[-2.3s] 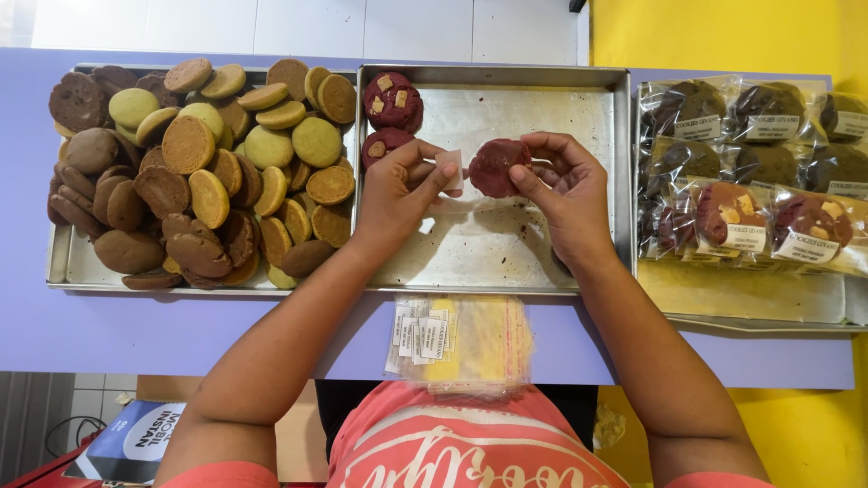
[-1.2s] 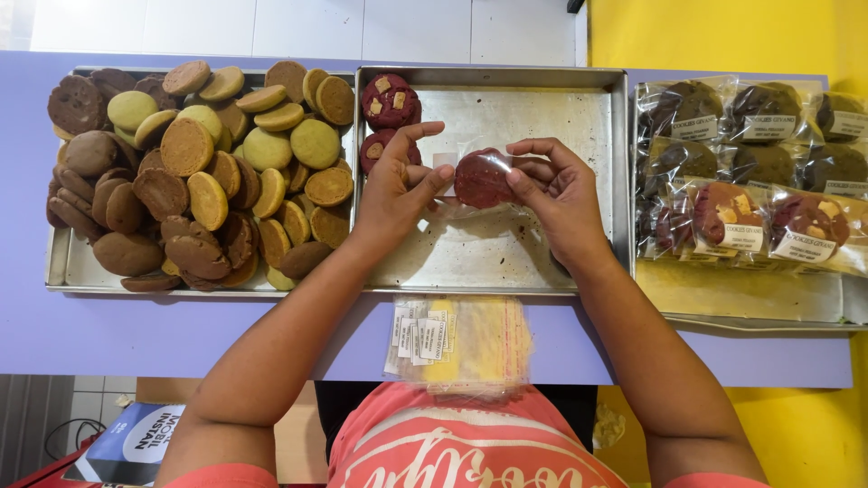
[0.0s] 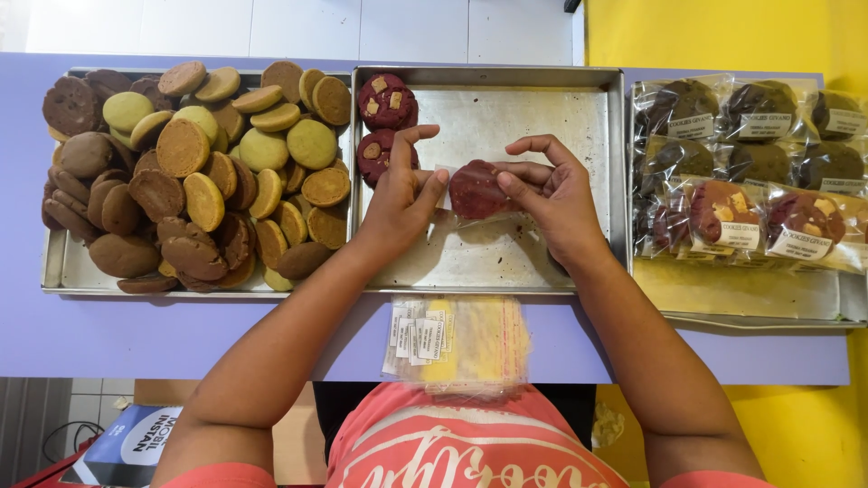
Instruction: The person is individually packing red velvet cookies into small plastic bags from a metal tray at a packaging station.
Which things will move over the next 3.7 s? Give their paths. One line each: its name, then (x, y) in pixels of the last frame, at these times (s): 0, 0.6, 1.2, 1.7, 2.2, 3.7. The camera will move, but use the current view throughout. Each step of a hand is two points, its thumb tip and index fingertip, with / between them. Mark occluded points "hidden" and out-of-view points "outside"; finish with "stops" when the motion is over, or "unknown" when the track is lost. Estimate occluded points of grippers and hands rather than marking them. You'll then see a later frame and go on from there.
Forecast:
left hand: (441, 174)/(439, 134) (432, 161)/(443, 142) (438, 154)/(468, 175) (442, 165)/(470, 178) (448, 164)/(478, 169) (453, 169)/(475, 164)
right hand: (499, 177)/(507, 151) (493, 184)/(514, 142) (497, 180)/(517, 145) (497, 182)/(521, 144) (498, 175)/(523, 144) (507, 169)/(535, 138)

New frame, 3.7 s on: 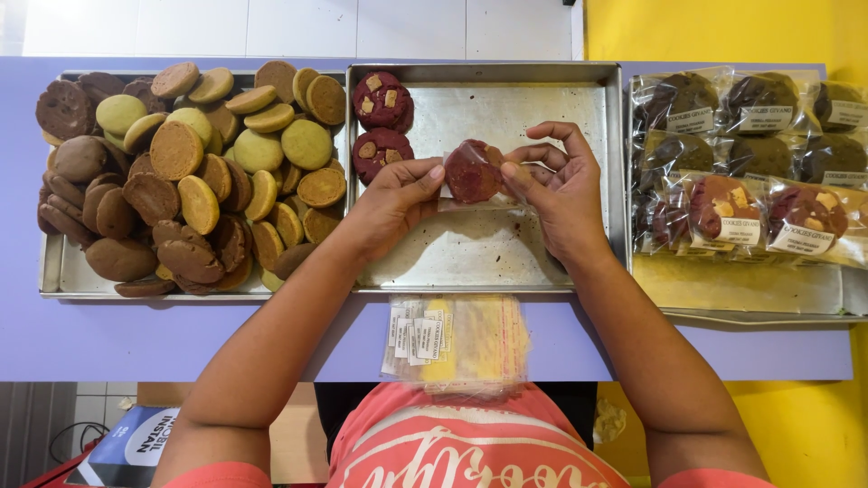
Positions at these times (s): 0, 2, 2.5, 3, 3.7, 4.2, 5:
red velvet cookie in clear bag: (473, 172) (450, 160) (450, 161) (452, 164) (460, 215) (476, 199) (454, 178)
left hand: (448, 168)/(471, 162) (433, 164)/(441, 148) (432, 166)/(440, 148) (434, 168)/(447, 151) (452, 196)/(471, 181) (462, 187)/(469, 176) (429, 152)/(441, 154)

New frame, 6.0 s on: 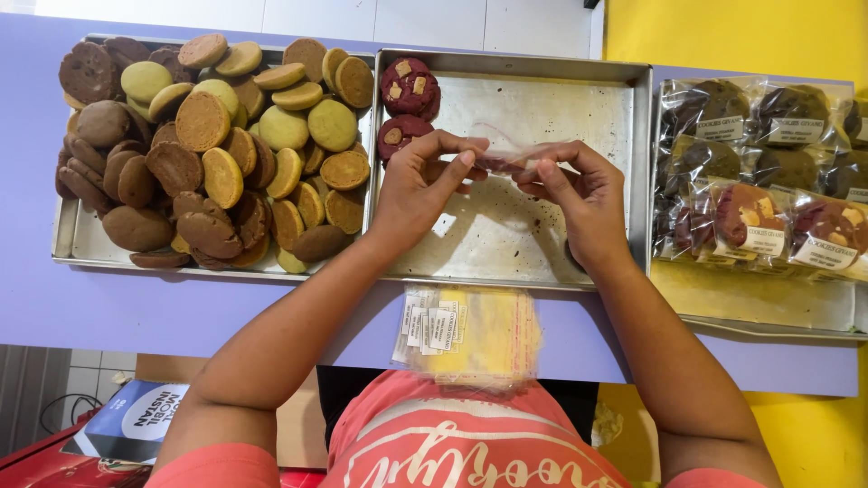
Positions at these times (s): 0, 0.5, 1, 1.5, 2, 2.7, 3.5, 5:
red velvet cookie in clear bag: (499, 160) (499, 152) (500, 156) (501, 162) (503, 165) (499, 177) (482, 151) (493, 192)
left hand: (473, 153)/(483, 152) (476, 160)/(473, 167) (467, 176)/(459, 167) (474, 165)/(463, 169) (479, 166)/(464, 171) (477, 174)/(494, 137) (479, 167)/(483, 132) (497, 196)/(500, 147)
right hand: (541, 157)/(534, 164) (549, 163)/(546, 172) (540, 182)/(541, 188) (540, 183)/(543, 188) (535, 165)/(542, 187) (536, 173)/(543, 192) (579, 143)/(564, 163) (527, 171)/(530, 169)

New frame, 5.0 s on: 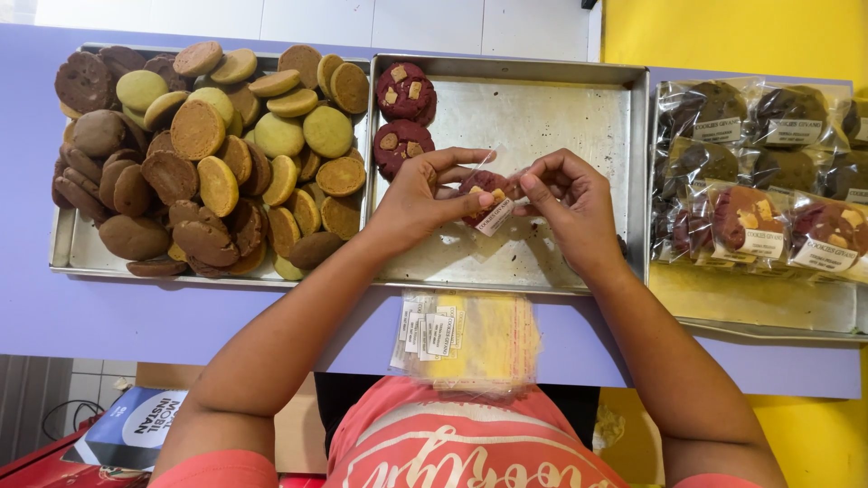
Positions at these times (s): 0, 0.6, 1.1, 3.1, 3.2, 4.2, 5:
red velvet cookie in clear bag: (488, 198) (494, 211) (497, 199) hidden (844, 226) stops
empty clear plastic bag with white label: hidden hidden hidden hidden hidden (463, 346) (475, 309)
left hand: (493, 201)/(495, 151) (494, 221)/(477, 125) (493, 225)/(487, 137) (481, 195)/(498, 177) (478, 185)/(488, 173) (473, 189)/(492, 173) (460, 161)/(488, 165)
right hand: (522, 175)/(526, 174) (492, 225)/(517, 148) (502, 213)/(525, 146) unknown

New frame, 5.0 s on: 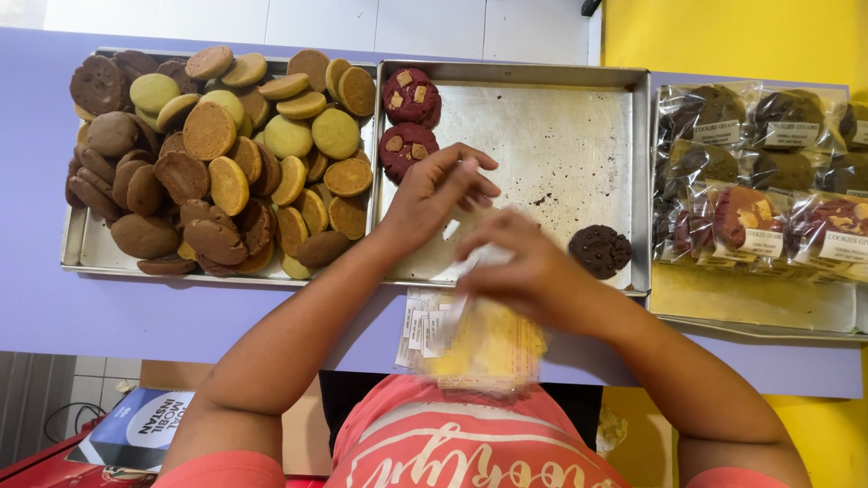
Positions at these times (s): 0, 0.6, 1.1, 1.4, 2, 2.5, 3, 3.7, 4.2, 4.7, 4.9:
empty clear plastic bag with white label: (481, 305) (501, 182) (503, 215) (501, 206) (490, 206) (491, 187) (505, 176) (512, 176) (511, 172) (511, 178) (510, 180)
left hand: (468, 160)/(494, 165) (490, 174)/(503, 149) (500, 201)/(510, 200) (491, 182)/(493, 188) (483, 169)/(463, 127) (488, 184)/(503, 175) (487, 179)/(520, 148) (493, 187)/(530, 157) (490, 185)/(525, 150) (490, 186)/(527, 154) (493, 188)/(531, 158)
right hand: (471, 284)/(458, 282) (497, 210)/(525, 178) (499, 198)/(506, 191) (527, 174)/(513, 181) (523, 191)/(523, 169) (540, 185)/(540, 159) (524, 185)/(532, 152) (519, 186)/(539, 167) (525, 183)/(536, 173) (523, 184)/(524, 175) (530, 179)/(526, 175)

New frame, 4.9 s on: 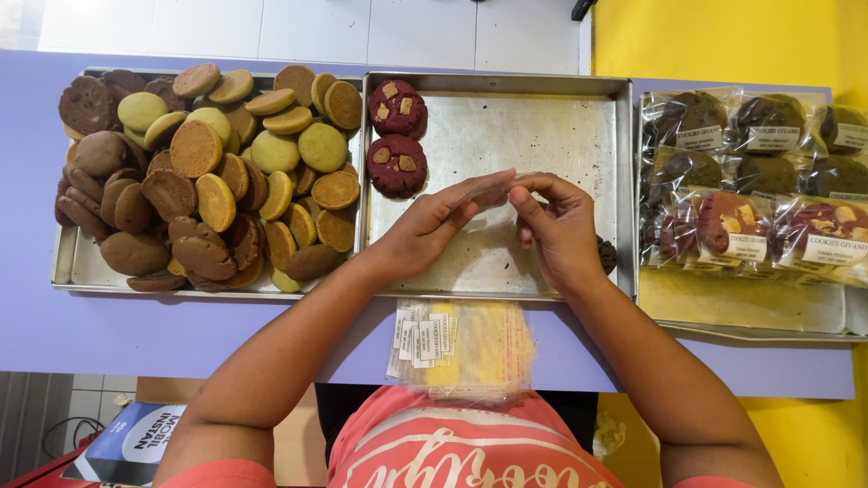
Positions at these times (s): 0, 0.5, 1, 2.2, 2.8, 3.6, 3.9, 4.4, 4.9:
left hand: (476, 200)/(512, 170) (461, 177)/(491, 143) (472, 194)/(507, 163) (466, 184)/(476, 141) (467, 200)/(491, 148) (471, 208)/(489, 144) (481, 206)/(501, 167) (477, 195)/(486, 158) (469, 188)/(486, 156)
right hand: (514, 189)/(511, 185) (553, 170)/(555, 158) (503, 197)/(519, 163) (535, 179)/(539, 175) (523, 189)/(520, 189) (519, 190)/(517, 191) (515, 189)/(513, 190) (531, 176)/(524, 182) (495, 201)/(488, 188)

